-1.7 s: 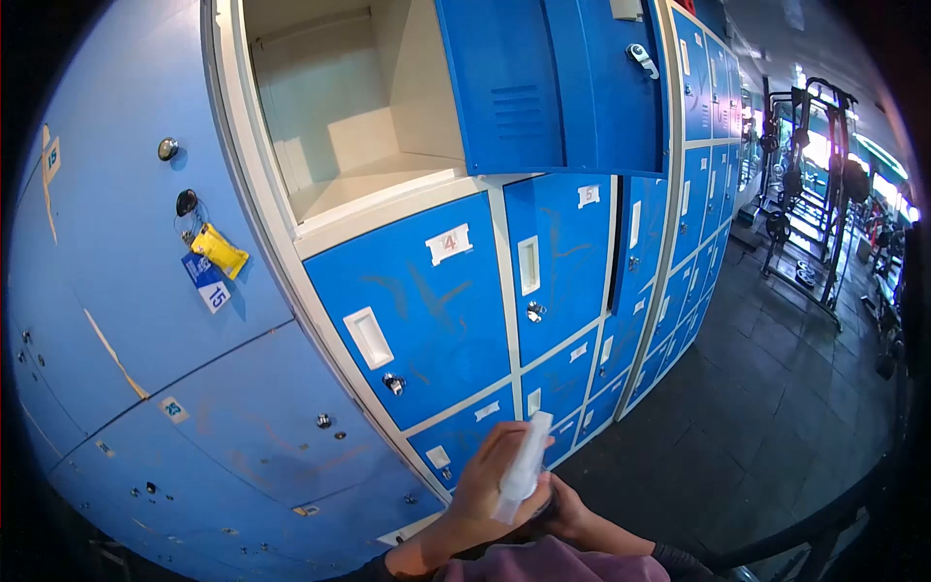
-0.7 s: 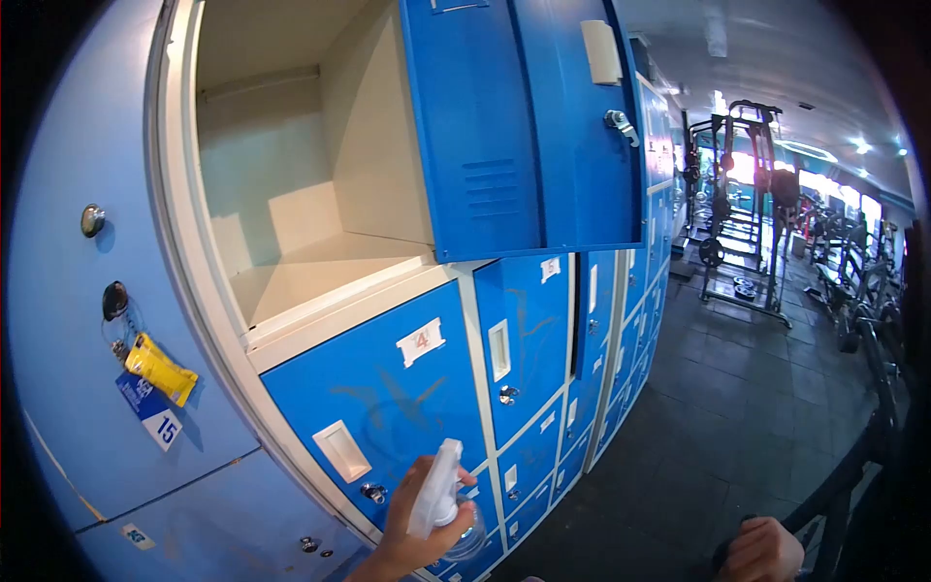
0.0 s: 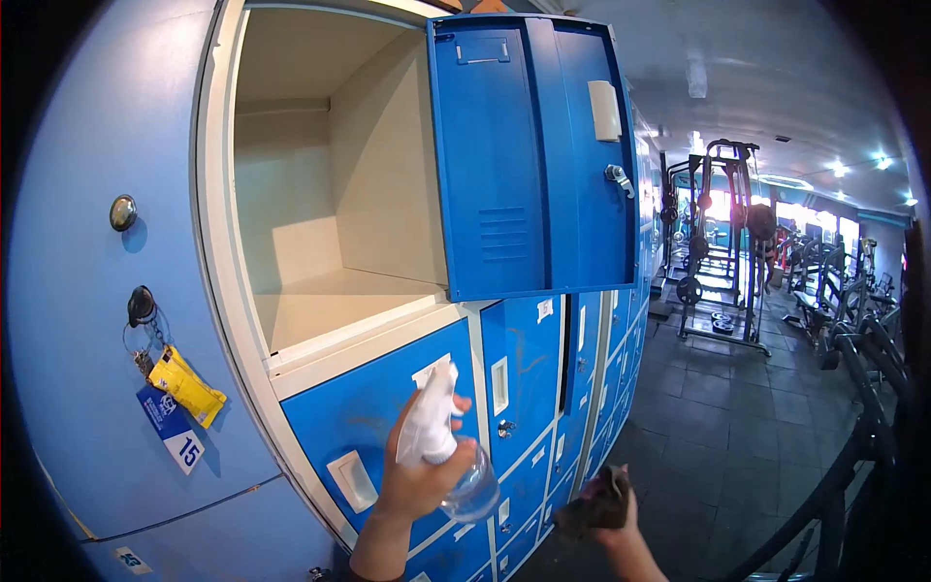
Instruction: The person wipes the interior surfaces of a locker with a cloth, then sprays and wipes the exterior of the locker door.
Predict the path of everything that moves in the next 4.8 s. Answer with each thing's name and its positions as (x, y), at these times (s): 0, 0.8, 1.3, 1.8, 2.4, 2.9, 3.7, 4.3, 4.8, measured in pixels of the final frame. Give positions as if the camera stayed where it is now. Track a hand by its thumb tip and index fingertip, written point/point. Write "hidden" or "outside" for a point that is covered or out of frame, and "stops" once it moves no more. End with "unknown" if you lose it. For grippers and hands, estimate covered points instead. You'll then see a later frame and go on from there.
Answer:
clear spray bottle with white trigger: (449, 453) (434, 379) (417, 406) stops
dark gray cloth: (596, 505) (660, 264) (484, 104) (488, 140) (484, 77) (492, 159) (482, 77) (499, 225) (491, 74)
left hand: (476, 446)/(449, 379) (451, 362)/(435, 305) (443, 405)/(444, 359) (446, 411)/(444, 364) stops
right hand: (630, 470)/(599, 478) (627, 329)/(642, 266) (458, 136)/(447, 96) (460, 175)/(447, 136) (453, 83)/(466, 41) (464, 173)/(479, 125) (451, 73)/(451, 40) (470, 239)/(481, 188) (462, 65)/(484, 30)

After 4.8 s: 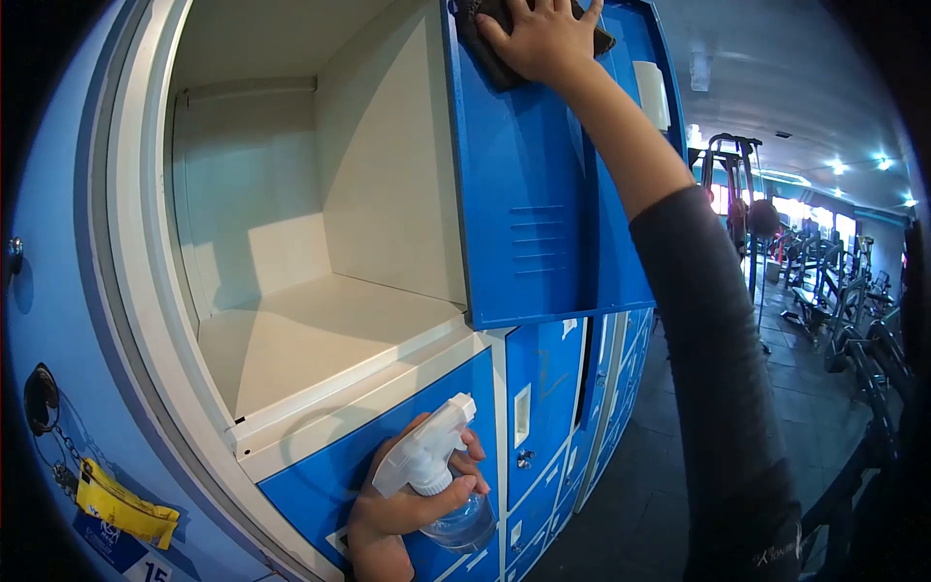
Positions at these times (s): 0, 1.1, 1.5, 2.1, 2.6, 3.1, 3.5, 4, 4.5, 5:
dark gray cloth: (524, 36) (515, 82) (536, 241) (524, 67) (534, 189) (520, 70) (534, 235) (511, 61) (534, 229) (524, 47)
right hand: (488, 22)/outside (477, 81)/(472, 30) (503, 265)/(512, 198) (488, 63)/(510, 12) (503, 200)/(511, 130) (478, 76)/(483, 20) (516, 269)/(484, 211) (481, 64)/(469, 13) (513, 265)/(493, 201) (484, 44)/(515, 0)

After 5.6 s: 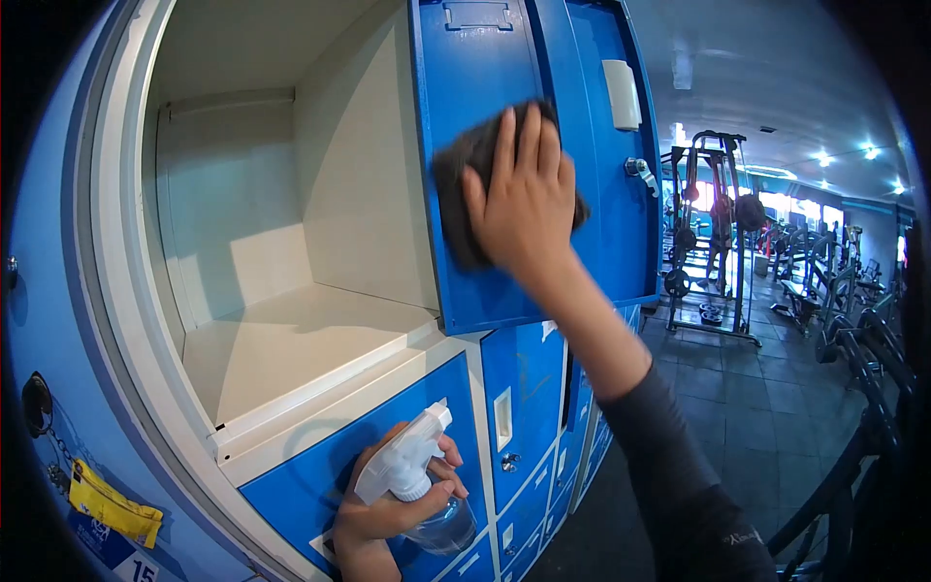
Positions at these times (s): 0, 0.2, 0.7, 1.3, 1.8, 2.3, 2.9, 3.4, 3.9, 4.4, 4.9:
dark gray cloth: (502, 182) (486, 64) (508, 168) (496, 116) (396, 53) (410, 210) (540, 186) (525, 55) (558, 230) (526, 43) (569, 260)
blue locker door with vents and latch: (538, 157) (538, 157) (538, 157) (539, 154) (563, 161) (535, 165) (537, 161) stops
right hand: (469, 173)/(513, 114) (455, 47)/(497, 5) (484, 161)/(507, 105) (515, 106)/(509, 55) (398, 30)/outside (420, 219)/(412, 167) (540, 175)/(551, 117) (518, 33)/outside (550, 231)/(560, 164) (537, 25)/outside (563, 268)/(589, 212)

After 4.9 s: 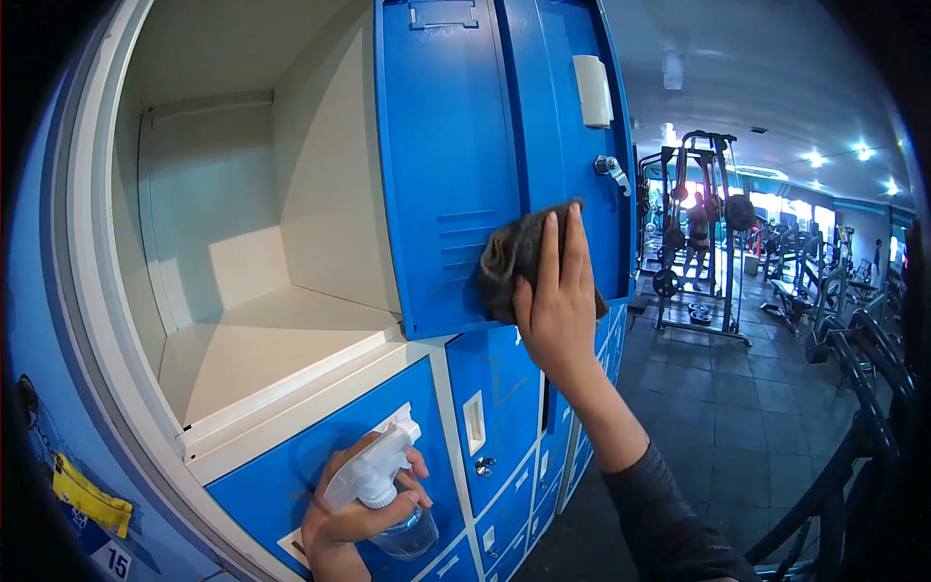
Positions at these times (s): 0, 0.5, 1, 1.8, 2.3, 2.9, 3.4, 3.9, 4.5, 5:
dark gray cloth: (532, 263) (489, 41) (516, 262) (494, 107) (513, 163) (527, 105) (534, 142) (540, 53) (557, 159) (538, 51)
left hand: (418, 502)/(413, 441) (415, 503)/(412, 446) (416, 506)/(413, 447) (416, 508)/(408, 438) (418, 505)/(412, 439) (417, 506)/(412, 439) (418, 506)/(412, 448) (420, 505)/(417, 455) stops
right hand: (528, 272)/(553, 213) (493, 20)/outside (519, 283)/(528, 218) (489, 104)/(501, 55) (520, 155)/(549, 101) (530, 94)/(566, 55) (531, 133)/(573, 83) (542, 40)/(560, 27) (556, 152)/(571, 106) (543, 43)/(542, 20)

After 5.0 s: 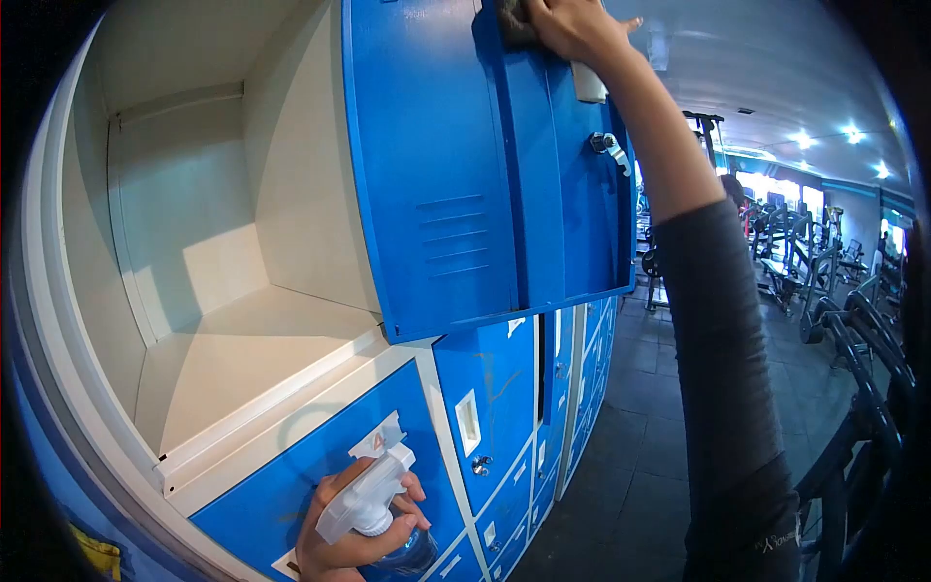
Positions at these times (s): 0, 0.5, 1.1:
dark gray cloth: (524, 22) (577, 237) (574, 227)
right hand: (529, 12)/outside (559, 261)/(581, 200) (565, 240)/(574, 182)

